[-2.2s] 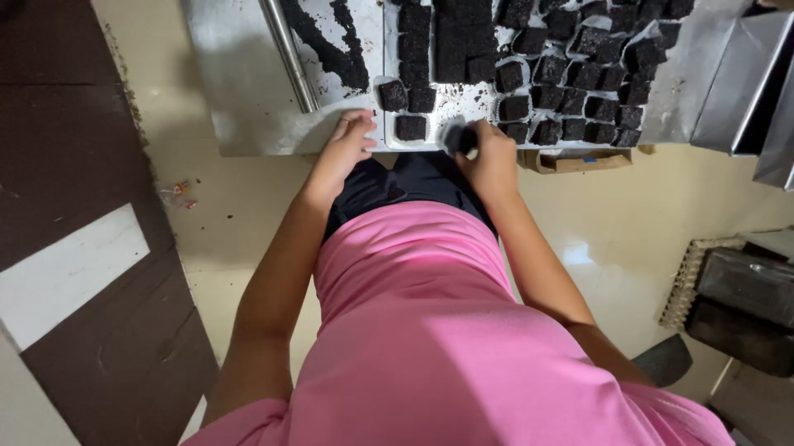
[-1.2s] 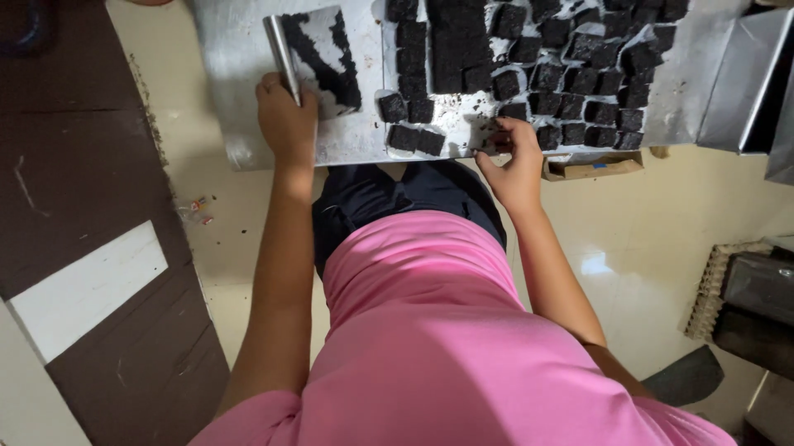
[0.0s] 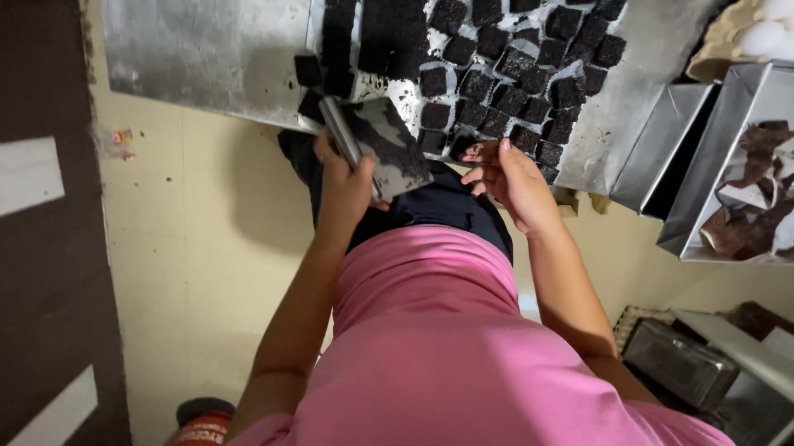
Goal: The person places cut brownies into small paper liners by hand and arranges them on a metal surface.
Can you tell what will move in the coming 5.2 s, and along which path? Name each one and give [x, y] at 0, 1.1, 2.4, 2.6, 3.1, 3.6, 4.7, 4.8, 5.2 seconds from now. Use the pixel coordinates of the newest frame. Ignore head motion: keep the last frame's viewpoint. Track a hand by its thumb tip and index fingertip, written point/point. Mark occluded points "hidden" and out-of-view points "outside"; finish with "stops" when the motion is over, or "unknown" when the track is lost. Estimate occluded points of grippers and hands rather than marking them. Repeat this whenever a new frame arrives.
metal bench scraper: [376, 146] [378, 41] [425, 8] [426, 9] [435, 9] [437, 9] [434, 12] [432, 15] [431, 21]
left hand: [371, 155]/[333, 133] [351, 38]/[358, 12] [248, 57]/[252, 41] [291, 48]/[302, 29] [253, 30]/[256, 10] [274, 35]/[285, 22] stops

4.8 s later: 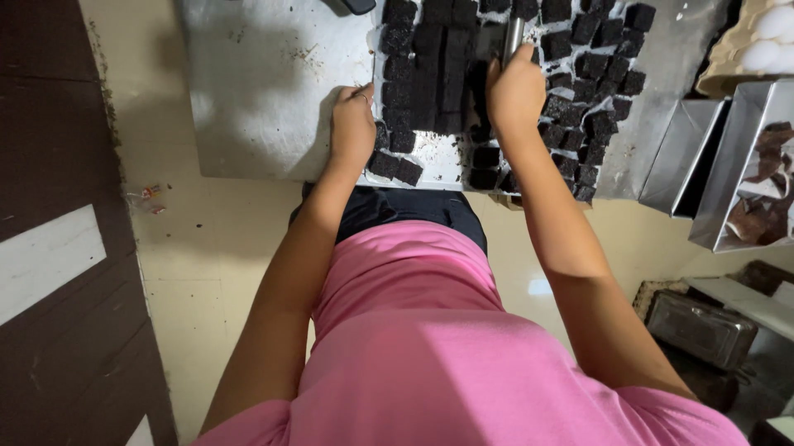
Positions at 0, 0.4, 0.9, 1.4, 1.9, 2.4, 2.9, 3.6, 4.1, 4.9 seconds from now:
metal bench scraper: [500, 64] [501, 71] [515, 69] [558, 87] [550, 144] [556, 170] [653, 234] [664, 208] [665, 203] [713, 185]
brownie square in paper liner: [380, 135] [380, 135] [380, 135] [380, 135] [380, 135] [380, 135] [380, 135] [380, 135] [417, 191] [408, 180]
left hand: [365, 100]/[371, 84] [365, 100]/[371, 84] [352, 93]/[354, 69] [348, 95]/[357, 75] [334, 124]/[350, 103] [341, 160]/[350, 145] [365, 209]/[376, 194] [407, 200]/[399, 178] [408, 185]/[399, 174] [399, 174]/[386, 164]
right hand: [496, 57]/[522, 56] [501, 59]/[525, 59] [523, 44]/[550, 39] [584, 60]/[602, 53] [594, 133]/[580, 141] [597, 182]/[595, 187] [686, 228]/[699, 221] [702, 198]/[704, 197] [700, 192]/[700, 193] [746, 168]/outside

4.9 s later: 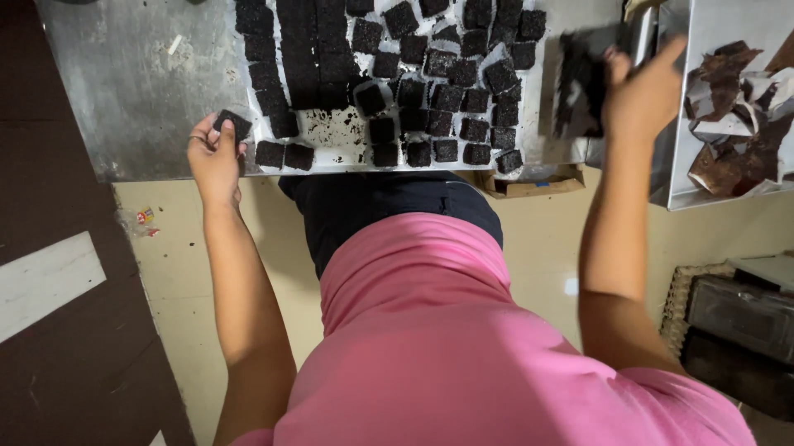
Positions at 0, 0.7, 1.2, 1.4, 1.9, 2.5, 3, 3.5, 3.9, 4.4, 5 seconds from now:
metal bench scraper: [595, 82] outside outside outside stops
brownie square in paper liner: [232, 126] [229, 125] [249, 131] [256, 132] [242, 101] [287, 118] [303, 129] [345, 151] [339, 141] [368, 122] [368, 122]
left hand: [226, 121]/[215, 113] [213, 109]/[210, 102] [246, 116]/[227, 105] [253, 118]/[236, 107] [197, 92]/[201, 87] [186, 110]/[215, 107] [183, 137]/[191, 105] [181, 160]/[178, 128] [218, 168]/[202, 132] [196, 150]/[175, 113] [175, 141]/[159, 123]
right hand: [619, 51]/[671, 35] outside outside outside [424, 61]/[436, 35] [199, 158]/[183, 112] [210, 163]/[208, 129] [279, 173]/[281, 148] [292, 163]/[284, 129] [301, 141]/[297, 116] [307, 81]/[315, 71]

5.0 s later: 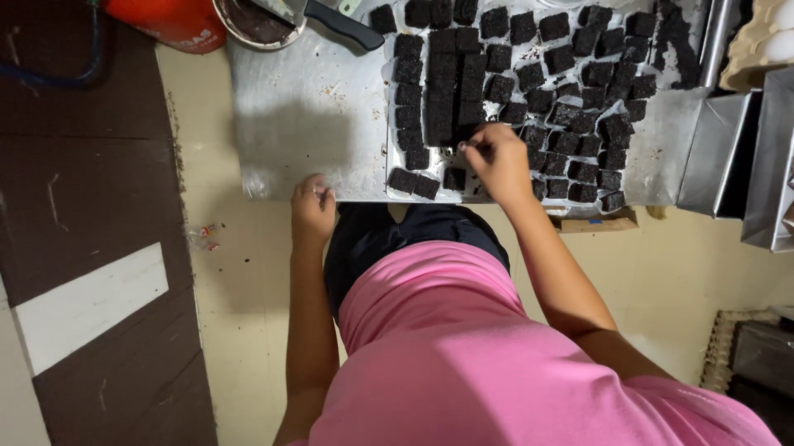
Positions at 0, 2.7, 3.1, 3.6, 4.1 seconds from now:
right hand: [469, 149]/[478, 142] [574, 166]/[602, 153] [567, 154]/[596, 141] [562, 157]/[591, 142] [544, 141]/[568, 125]

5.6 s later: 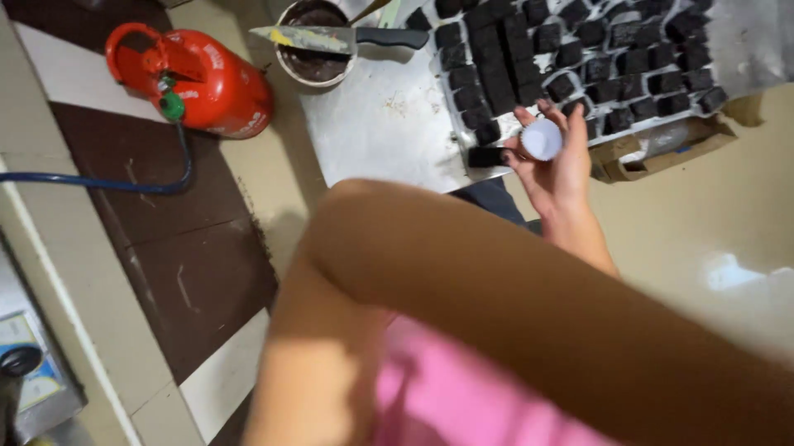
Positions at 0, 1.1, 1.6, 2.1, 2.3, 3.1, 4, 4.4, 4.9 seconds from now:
stack of small paper liners: [541, 140] [497, 167] [500, 174] [487, 176] [486, 176] [488, 174] [493, 173] [477, 142] [496, 141]
left hand: [509, 144]/[532, 94] [503, 191]/[499, 133] [501, 191]/[500, 145] [488, 185]/[488, 151] [491, 188]/[488, 150] [492, 190]/[488, 153] [493, 189]/[478, 142] [462, 135]/[469, 103] [475, 128]/[487, 108]
right hand: [580, 109]/[539, 105] [575, 134]/[524, 73] [576, 137]/[521, 89] [564, 132]/[502, 89] [560, 135]/[502, 93] [562, 125]/[496, 91] [559, 117]/[492, 93] [506, 156]/[508, 78] [559, 86]/[484, 67]

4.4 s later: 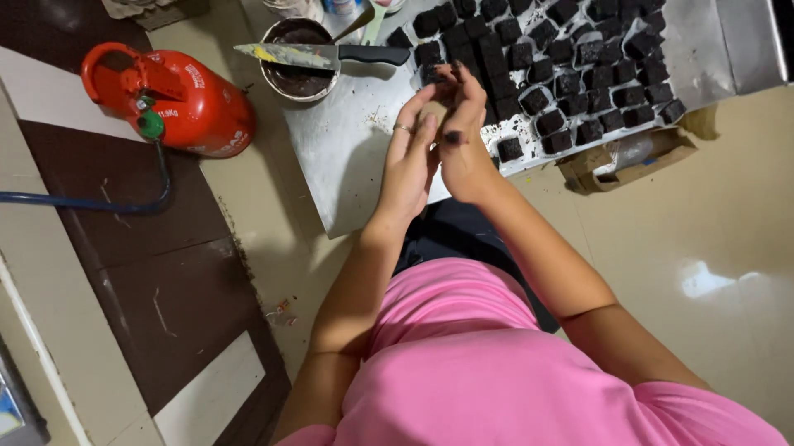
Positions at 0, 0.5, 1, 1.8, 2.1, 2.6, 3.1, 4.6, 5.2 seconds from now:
stack of small paper liners: [433, 118] [453, 121] [456, 122] [457, 98] [466, 112] [473, 113] [476, 106] [515, 89] [517, 89]
left hand: [428, 119]/[435, 91] [437, 111]/[449, 93] [458, 121]/[464, 97] [474, 110]/[484, 84] [485, 124]/[483, 86] [495, 133]/[491, 90] [478, 120]/[483, 90] [510, 96]/[522, 68] [510, 110]/[522, 71]
right hand: [464, 133]/[467, 64] [517, 72]/[449, 58] [492, 81]/[432, 76] [503, 65]/[446, 37] [503, 63]/[441, 39] [499, 71]/[443, 47] [513, 67]/[459, 51] [555, 37]/[500, 41] [546, 41]/[493, 51]

